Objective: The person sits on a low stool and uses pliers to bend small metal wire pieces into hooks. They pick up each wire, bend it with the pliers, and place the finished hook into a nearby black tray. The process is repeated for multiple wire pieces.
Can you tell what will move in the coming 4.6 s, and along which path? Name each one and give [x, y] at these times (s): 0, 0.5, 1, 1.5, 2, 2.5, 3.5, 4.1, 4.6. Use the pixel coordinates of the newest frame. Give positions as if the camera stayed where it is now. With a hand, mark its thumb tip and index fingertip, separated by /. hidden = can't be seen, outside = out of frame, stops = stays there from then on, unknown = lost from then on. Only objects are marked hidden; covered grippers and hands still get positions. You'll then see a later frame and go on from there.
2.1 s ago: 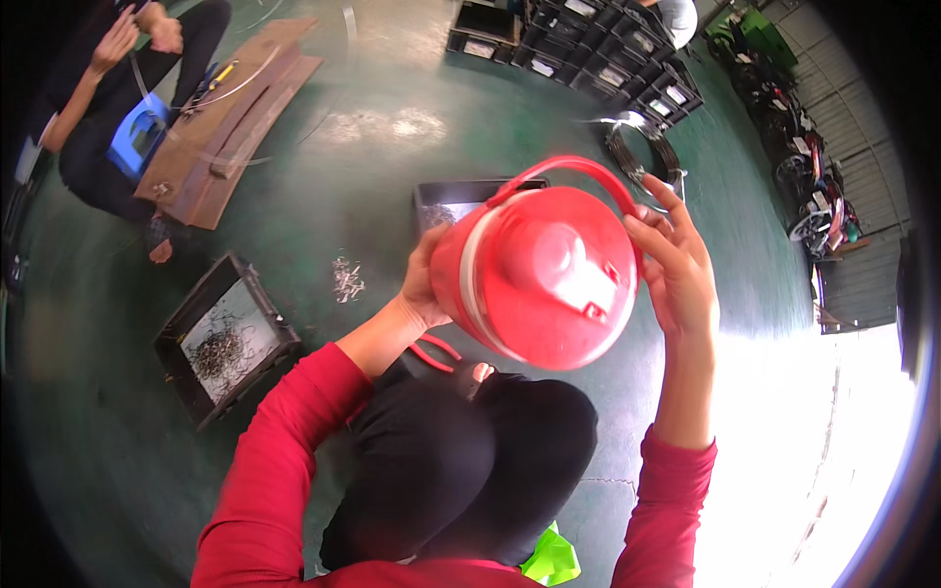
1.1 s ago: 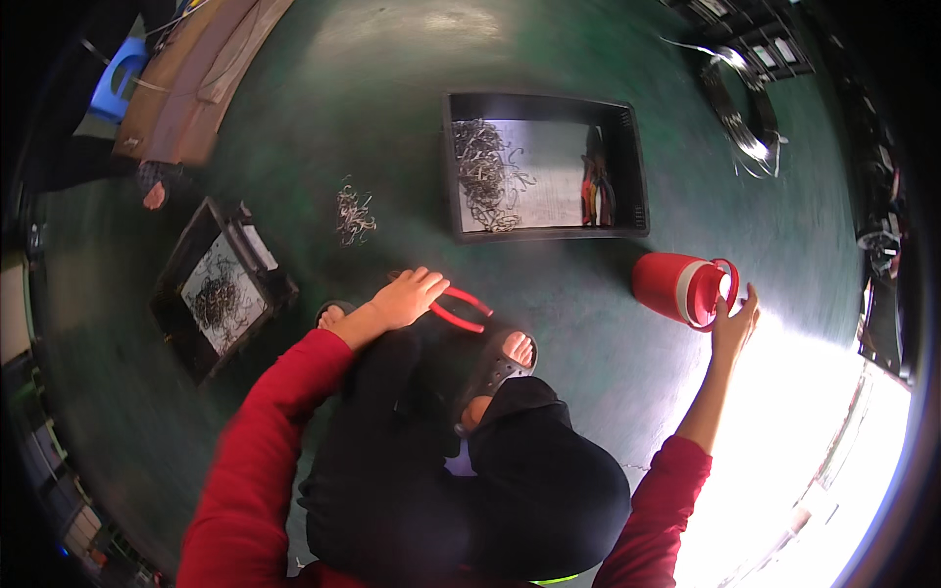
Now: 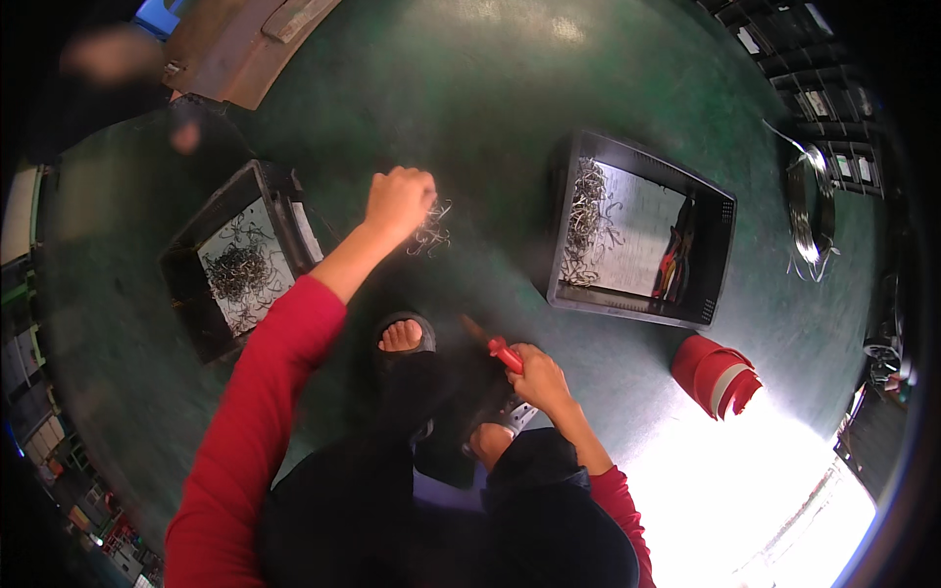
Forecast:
red-handled pliers: [498, 348] [503, 302] [542, 242] [575, 239] [560, 242] [532, 279] [542, 281] [555, 274] [546, 275]
small metal wire hook: hidden [414, 203] [467, 207] [512, 275] [496, 236] [495, 214] [501, 223] [510, 221] [507, 209]
left hand: [432, 197]/[425, 193] [407, 196]/[409, 195] [444, 219]/[445, 209] [478, 254]/[482, 236] [470, 233]/[473, 243] [470, 208]/[471, 223] [472, 199]/[476, 251] [473, 188]/[492, 253] [495, 213]/[499, 201]
right hand: [511, 372]/[513, 351] [496, 336]/[499, 312] [519, 262]/[513, 256] [540, 270]/[535, 249] [538, 279]/[530, 256] [521, 323]/[512, 285] [534, 310]/[538, 267] [545, 308]/[548, 263] [526, 314]/[524, 282]

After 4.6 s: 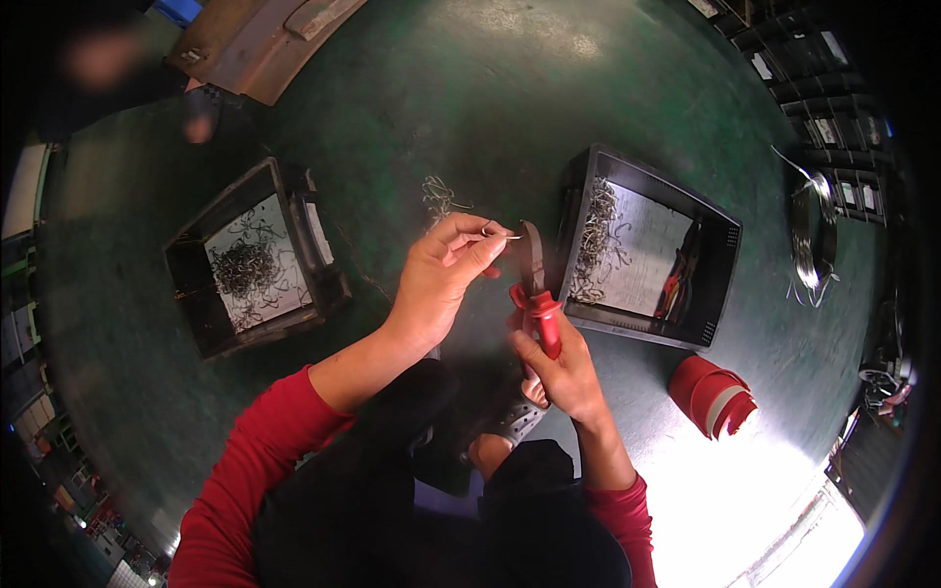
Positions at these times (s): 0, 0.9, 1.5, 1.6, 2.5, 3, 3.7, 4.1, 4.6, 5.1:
red-handled pliers: [538, 301] [534, 319] [529, 320] [529, 320] [541, 339] [539, 338] [517, 329] [521, 326] [534, 321] [535, 318]
small metal wire hook: [503, 235] [501, 241] [497, 245] [494, 249] [517, 280] [516, 279] [482, 234] [492, 242] [493, 253] [498, 251]
left hand: [491, 239]/[496, 226] [486, 246]/[501, 245] [482, 246]/[490, 222] [483, 248]/[491, 229] [525, 307]/[518, 285] [521, 300]/[519, 282] [473, 234]/[477, 225] [479, 245]/[485, 234] [473, 261]/[494, 248] [482, 264]/[508, 253]
right hand: [516, 339]/[517, 306] [531, 363]/[522, 323] [521, 365]/[519, 338] [520, 364]/[518, 338] [524, 361]/[521, 324] [529, 353]/[527, 319] [512, 373]/[492, 345] [514, 368]/[495, 351] [521, 360]/[521, 329] [524, 347]/[529, 308]

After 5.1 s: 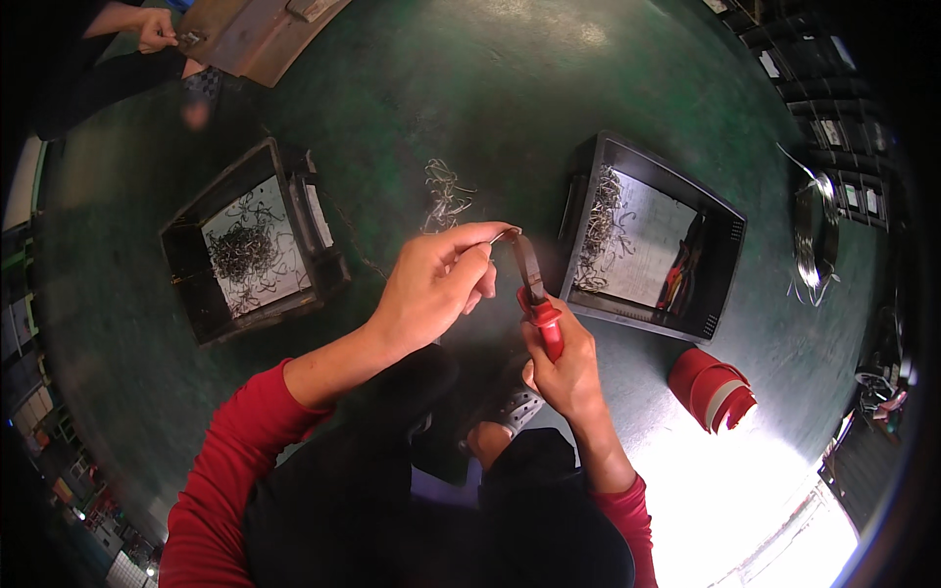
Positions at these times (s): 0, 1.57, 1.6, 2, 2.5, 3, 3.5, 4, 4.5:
red-handled pliers: [538, 304] [534, 303] [534, 303] [541, 294] [539, 295] [547, 293] [605, 322] [624, 333] [645, 330]
small metal wire hook: [503, 235] [498, 244] [499, 244] [506, 243] [504, 245] [502, 234] [480, 260] [506, 230] hidden
left hand: [487, 247]/[513, 237] [484, 236]/[487, 264] [486, 238]/[488, 265] [494, 248]/[505, 277] [488, 252]/[499, 280] [486, 242]/[490, 261] [459, 259]/[445, 260] [502, 238]/[497, 232] [460, 181]/[459, 174]
right hand: [526, 334]/[533, 294] [517, 345]/[528, 309] [518, 344]/[529, 309] [526, 330]/[542, 290] [532, 328]/[551, 279] [541, 331]/[554, 292] [579, 350]/[591, 332] [597, 356]/[610, 339] [615, 350]/[621, 339]

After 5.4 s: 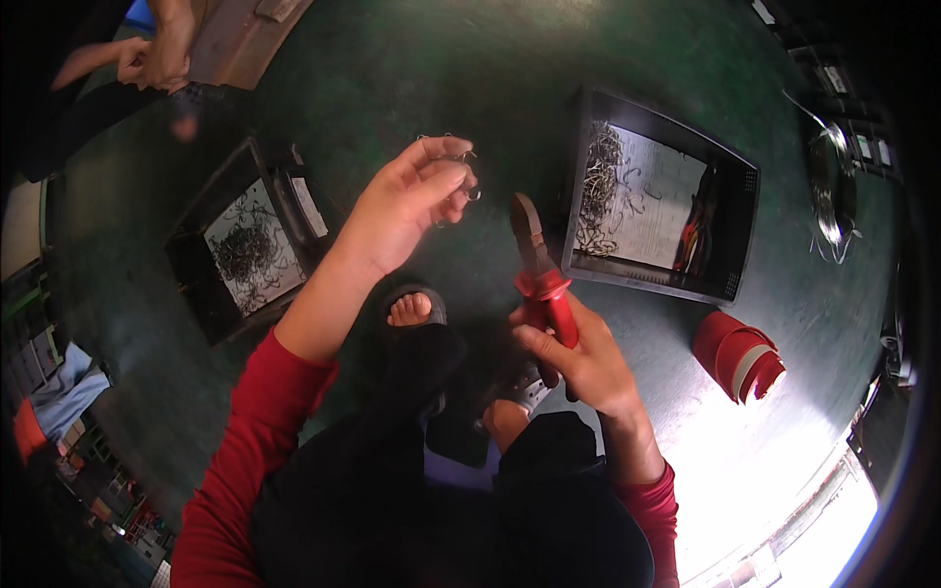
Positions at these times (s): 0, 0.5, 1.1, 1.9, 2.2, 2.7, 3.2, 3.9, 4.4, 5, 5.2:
red-handled pliers: [543, 284] [540, 286] [542, 297] [564, 314] [564, 311] [565, 300] [557, 295] [546, 295] [563, 302] stops
small metal wire hook: [472, 176] [489, 190] [501, 209] [535, 240] [535, 240] [500, 246] [487, 193] [507, 203] [523, 221] [528, 225] [531, 222]
left hand: [455, 168]/[465, 158] [475, 190]/[493, 185] [488, 210]/[506, 208] [533, 277]/[529, 238] [536, 275]/[529, 240] [525, 258]/[532, 228] [483, 190]/[488, 181] [490, 211]/[486, 203] [532, 260]/[537, 212] [536, 262]/[528, 221] [540, 258]/[533, 221]
right hand: [524, 333]/[524, 299] [523, 336]/[524, 294] [530, 346]/[529, 307] [538, 339]/[540, 303] [542, 335]/[542, 296] [548, 329]/[551, 286] [541, 345]/[536, 306] [532, 339]/[525, 299] [543, 333]/[547, 296] [537, 328]/[539, 296] [545, 322]/[545, 311]

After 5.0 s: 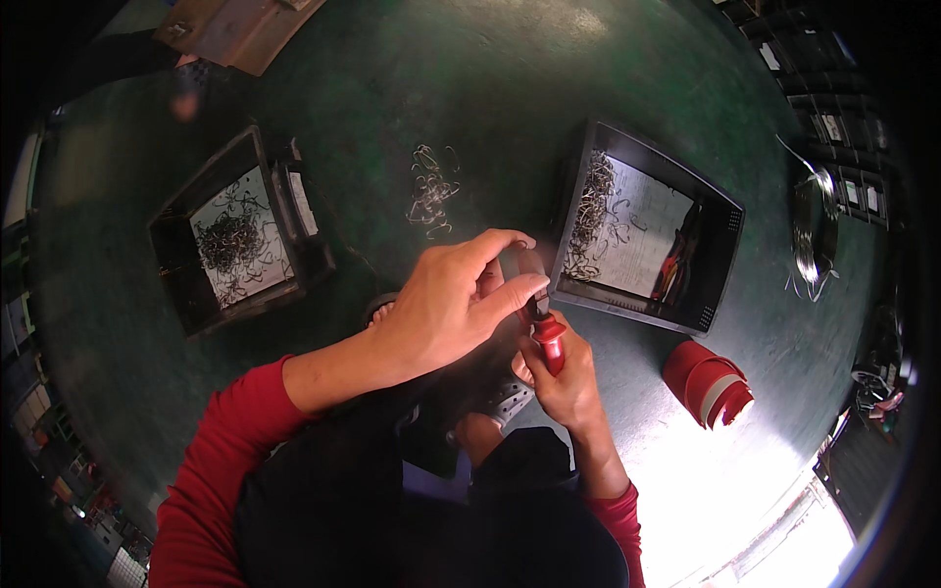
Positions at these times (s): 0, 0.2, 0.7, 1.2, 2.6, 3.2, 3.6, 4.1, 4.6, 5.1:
red-handled pliers: [544, 323] [546, 323] [543, 307] [562, 312] [552, 296] [573, 289] [568, 297] [531, 320] [536, 323] [537, 327]
small metal wire hook: [523, 247] [527, 245] [520, 236] [471, 264] [508, 320] [536, 291] [517, 250] [551, 211] [512, 243] [514, 246]
left hand: [531, 284]/[526, 245] [535, 281]/[531, 245] [520, 266]/[524, 223] [469, 268]/[471, 250] [488, 313]/[499, 313] [526, 292]/[532, 277] [509, 256]/[506, 261] [546, 218]/[539, 217] [496, 241]/[515, 245] [499, 247]/[518, 249]
right hand: [521, 346]/[524, 316] [529, 341]/[530, 330] [525, 334]/[532, 302] [543, 329]/[544, 331] [527, 322]/[525, 301] [536, 312]/[545, 288] [543, 321]/[550, 302] [515, 345]/[521, 332] [525, 358]/[528, 325] [524, 363]/[526, 336]

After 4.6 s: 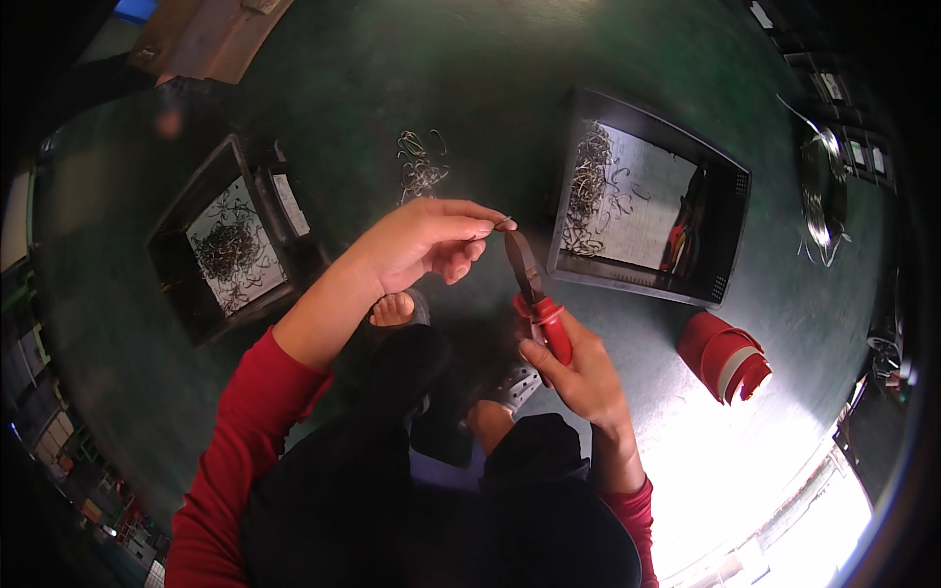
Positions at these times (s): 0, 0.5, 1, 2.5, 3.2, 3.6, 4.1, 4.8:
red-handled pliers: [537, 306] [537, 310] [541, 313] [517, 313] [524, 304] [531, 299] [535, 301] [518, 304]
small metal wire hook: [503, 223] [505, 227] [508, 242] hidden hidden hidden hidden hidden
small metal wire hook: hidden hidden hidden hidden hidden [460, 149] [480, 193] [475, 201]
left hand: [485, 223]/[506, 226] [487, 229]/[509, 229] [491, 247]/[515, 244] [602, 209]/[599, 169] [434, 142]/[439, 132] [450, 158]/[457, 156] [471, 201]/[475, 197] [477, 206]/[479, 191]
right hand: [527, 344]/[528, 308] [526, 349]/[527, 320] [528, 338]/[529, 312] [506, 335]/[508, 302] [514, 336]/[519, 308] [518, 334]/[517, 308] [520, 341]/[521, 307] [509, 342]/[490, 325]

